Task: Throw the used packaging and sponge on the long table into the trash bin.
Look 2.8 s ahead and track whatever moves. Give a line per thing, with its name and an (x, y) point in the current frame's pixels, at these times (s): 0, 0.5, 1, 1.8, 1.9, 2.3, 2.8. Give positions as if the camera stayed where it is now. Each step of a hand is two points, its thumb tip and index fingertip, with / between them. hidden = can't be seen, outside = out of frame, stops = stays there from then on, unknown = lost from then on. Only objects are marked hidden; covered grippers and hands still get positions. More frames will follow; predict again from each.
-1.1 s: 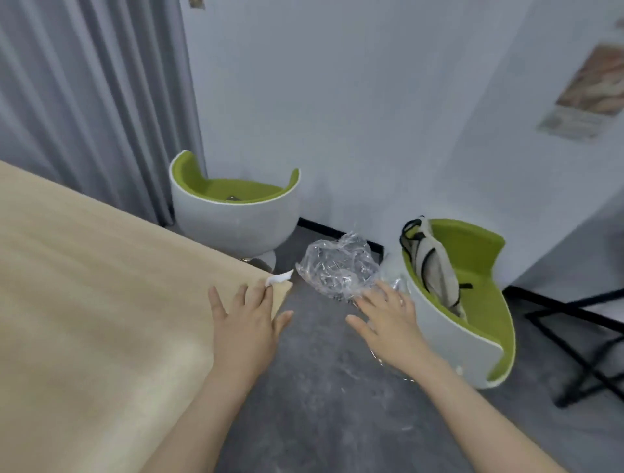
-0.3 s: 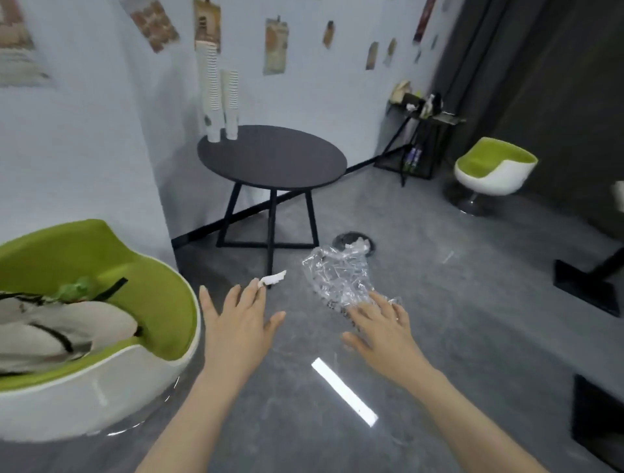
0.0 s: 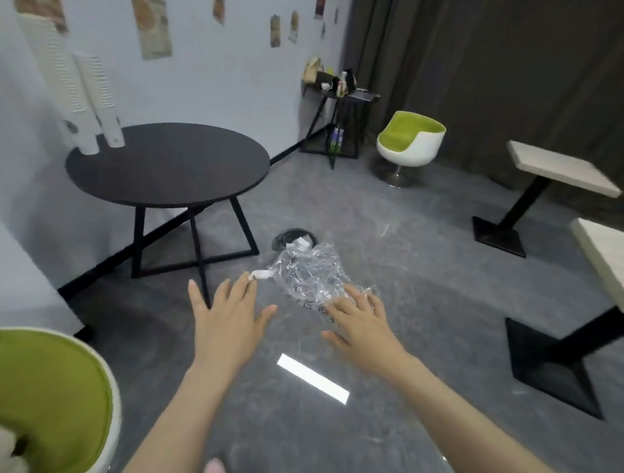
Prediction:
crumpled clear plastic packaging: (310, 274) (320, 202) (345, 161) (330, 151) (329, 159) (312, 183) (297, 224)
small white sponge piece: (262, 274) (282, 194) (319, 156) (301, 150) (297, 157) (297, 192) (293, 232)
left hand: (273, 300)/(251, 269) (284, 208)/(275, 193) (323, 165)/(313, 158) (305, 155)/(296, 151) (301, 161)/(293, 158) (303, 195)/(293, 194) (299, 235)/(291, 233)
right hand: (322, 326)/(322, 301) (318, 233)/(323, 220) (350, 180)/(350, 173) (332, 161)/(332, 160) (332, 167)/(331, 166) (322, 186)/(317, 188) (309, 230)/(301, 228)

